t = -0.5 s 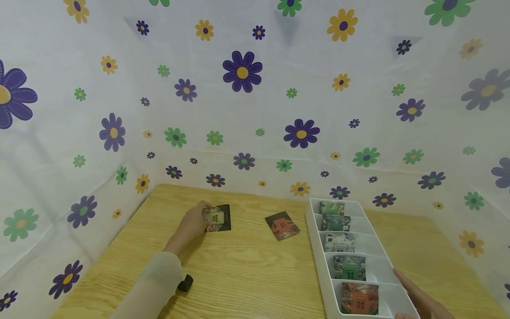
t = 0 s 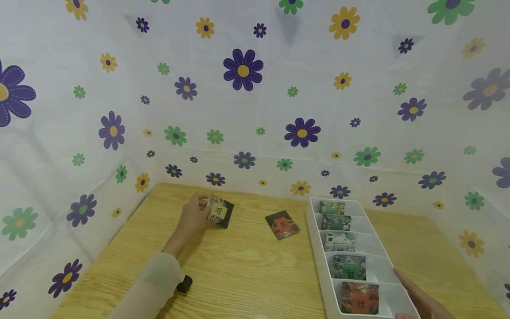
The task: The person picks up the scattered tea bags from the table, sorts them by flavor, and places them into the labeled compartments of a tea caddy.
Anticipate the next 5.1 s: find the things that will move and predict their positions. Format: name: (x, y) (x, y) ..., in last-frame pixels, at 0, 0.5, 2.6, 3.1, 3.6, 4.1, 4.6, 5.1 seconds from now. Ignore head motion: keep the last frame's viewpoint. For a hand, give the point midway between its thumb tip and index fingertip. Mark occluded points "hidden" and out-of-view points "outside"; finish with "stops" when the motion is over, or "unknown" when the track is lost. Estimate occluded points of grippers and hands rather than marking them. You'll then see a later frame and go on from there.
yellow-green labeled tea bag: (219, 211) (214, 226) (262, 211) (283, 202) (305, 192) (323, 190) (328, 199) (334, 206)
left hand: (213, 201) (214, 207) (259, 195) (279, 187) (297, 179) (309, 181) (315, 191) (324, 197)

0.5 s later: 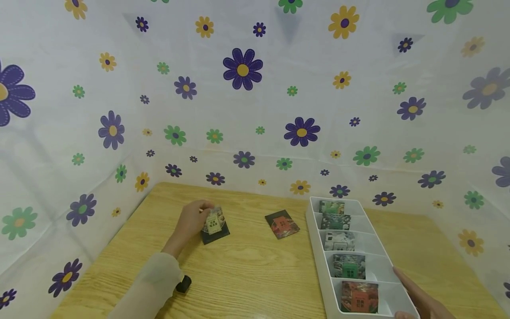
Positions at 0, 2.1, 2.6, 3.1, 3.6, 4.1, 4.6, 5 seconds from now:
yellow-green labeled tea bag: (214, 225) (261, 210) (283, 201) (305, 191) (322, 190) (328, 198) (334, 205) (332, 208)
left hand: (214, 206) (259, 194) (279, 186) (296, 178) (308, 180) (315, 190) (324, 196) (322, 200)

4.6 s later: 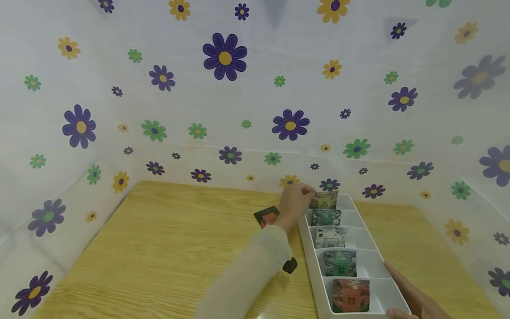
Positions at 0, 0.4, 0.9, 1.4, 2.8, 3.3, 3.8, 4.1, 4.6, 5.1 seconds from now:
red labeled tea bag: (269, 219) (269, 219) (269, 219) (269, 219) (273, 223) (275, 224) (275, 229) (276, 229) (274, 234) (274, 233)
left hand: (314, 192) (312, 195) (311, 194) (292, 186) (269, 216) (269, 221) (271, 221) (274, 224) (267, 228) (272, 219)

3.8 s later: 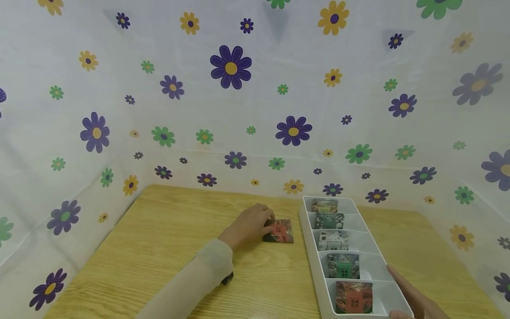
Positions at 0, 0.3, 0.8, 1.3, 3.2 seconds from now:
red labeled tea bag: (278, 230) (279, 230) (277, 235) (277, 234) (298, 234)
left hand: (275, 224) (278, 227) (271, 231) (275, 222) (291, 219)

